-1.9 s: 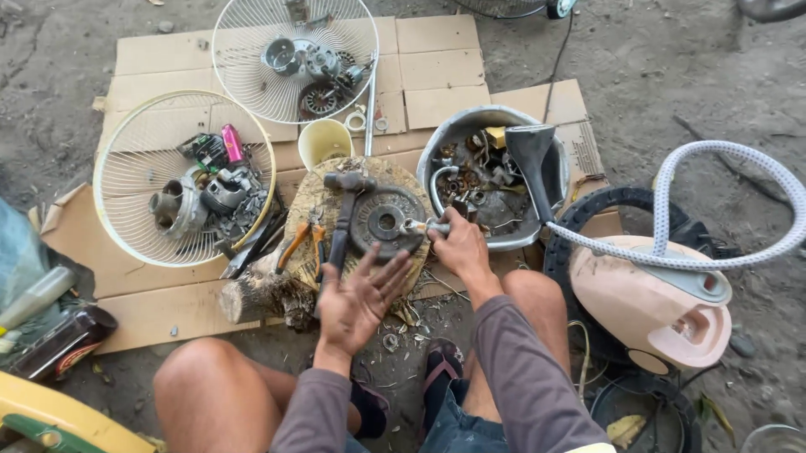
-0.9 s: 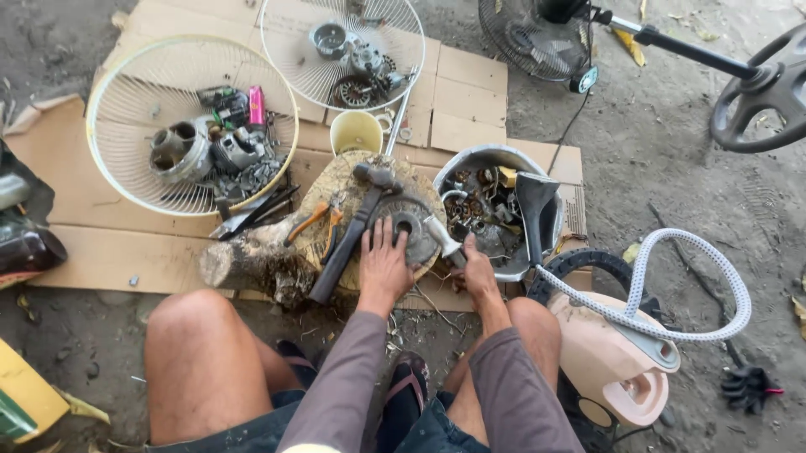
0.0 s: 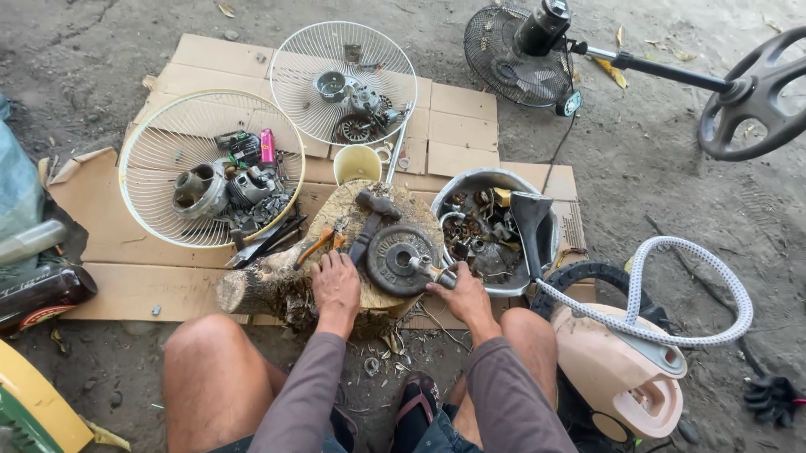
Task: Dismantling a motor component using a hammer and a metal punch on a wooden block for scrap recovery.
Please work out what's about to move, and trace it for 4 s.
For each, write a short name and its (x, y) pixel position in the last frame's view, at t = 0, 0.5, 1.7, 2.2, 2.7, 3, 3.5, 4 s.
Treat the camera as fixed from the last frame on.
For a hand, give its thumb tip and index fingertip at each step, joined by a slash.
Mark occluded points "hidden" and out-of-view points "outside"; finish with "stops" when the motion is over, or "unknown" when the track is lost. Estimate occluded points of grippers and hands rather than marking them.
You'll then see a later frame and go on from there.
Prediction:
black-handled hammer: (363, 242) (375, 249) (376, 272) (377, 274) (380, 270) (381, 263) (382, 267) (409, 280)
small silver metal fitting: (433, 272) (451, 258) (438, 259) (436, 262) (437, 269) (435, 269) (433, 272) (437, 265)
left hand: (345, 273)/(342, 257) (374, 288)/(358, 275) (373, 310)/(369, 317) (374, 309)/(369, 316) (387, 301)/(375, 299) (388, 288)/(379, 283) (388, 294)/(382, 299) (402, 310)/(400, 307)
right hand: (427, 288)/(447, 276) (457, 251)/(441, 256) (420, 280)/(433, 259) (422, 281)/(439, 265) (431, 282)/(443, 271) (426, 287)/(439, 272) (428, 288)/(440, 277) (438, 281)/(441, 276)

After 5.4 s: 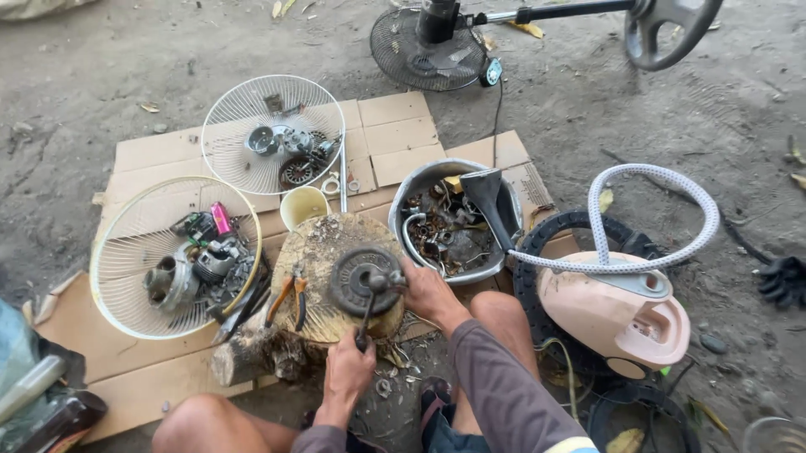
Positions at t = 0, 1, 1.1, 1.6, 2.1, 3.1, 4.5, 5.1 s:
black-handled hammer: (369, 310) (260, 417) (312, 370) (368, 335) (360, 316) (359, 330) (339, 284) (354, 289)
small silver metal fitting: (398, 279) (391, 283) (391, 280) (395, 297) (391, 282) (391, 289) (396, 284) (393, 279)
left hand: (368, 346)/(366, 345) (343, 342)/(332, 340) (315, 351)/(318, 371) (371, 353)/(366, 353) (363, 349)/(363, 351) (365, 347)/(361, 358) (352, 320)/(339, 304) (345, 327)/(340, 319)

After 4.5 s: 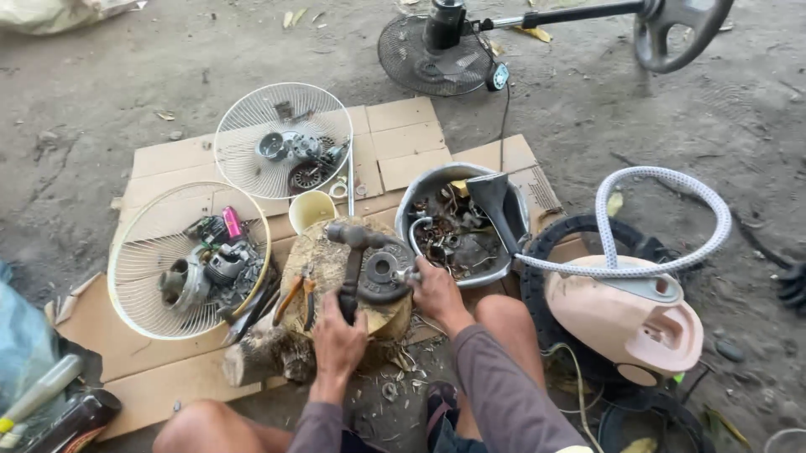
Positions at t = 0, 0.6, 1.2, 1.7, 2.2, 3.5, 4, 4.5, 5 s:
black-handled hammer: (351, 273) (363, 281) (334, 341) (328, 347) (332, 323) stops
small silver metal fitting: (408, 276) (405, 270) (395, 289) (399, 273) (391, 282) (411, 275) stops
orange-handled pliers: (298, 296) (298, 296) (298, 296) (298, 296) (277, 299) (364, 336) stops
left hand: (364, 310)/(352, 294) (358, 318)/(353, 310) (358, 347)/(351, 349) (368, 345)/(361, 349) (328, 298)/(320, 302) (391, 363)/(403, 357) (389, 361)/(401, 358) (391, 361)/(401, 363) (389, 367)/(403, 360)
right hand: (409, 283)/(416, 271) (405, 279)/(412, 270) (414, 293)/(416, 287) (413, 288)/(405, 278) (395, 297)/(401, 287) (418, 245)/(405, 270) (407, 253)/(398, 279) stops

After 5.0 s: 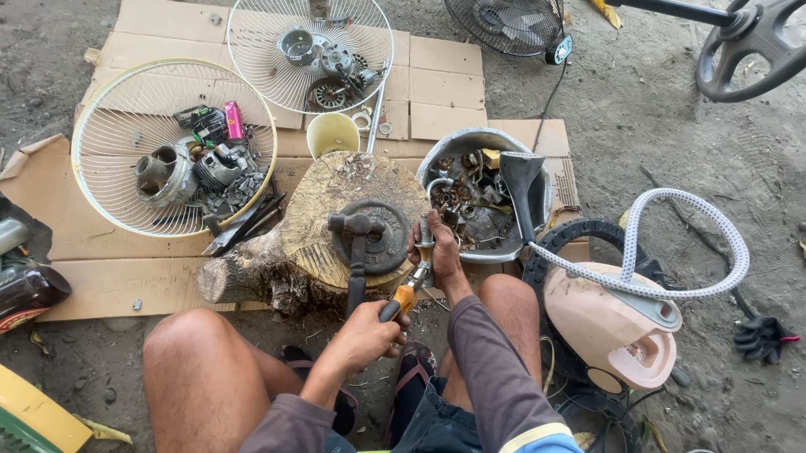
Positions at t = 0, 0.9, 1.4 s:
small silver metal fitting: (426, 244) (428, 221) (439, 193)
orange-handled pliers: (401, 302) (415, 278) (413, 260)
left hand: (392, 330)/(406, 326) (392, 306)/(402, 309) (394, 284)/(403, 283)
right hand: (436, 213)/(417, 240) (434, 184)/(421, 216) (449, 152)/(429, 184)

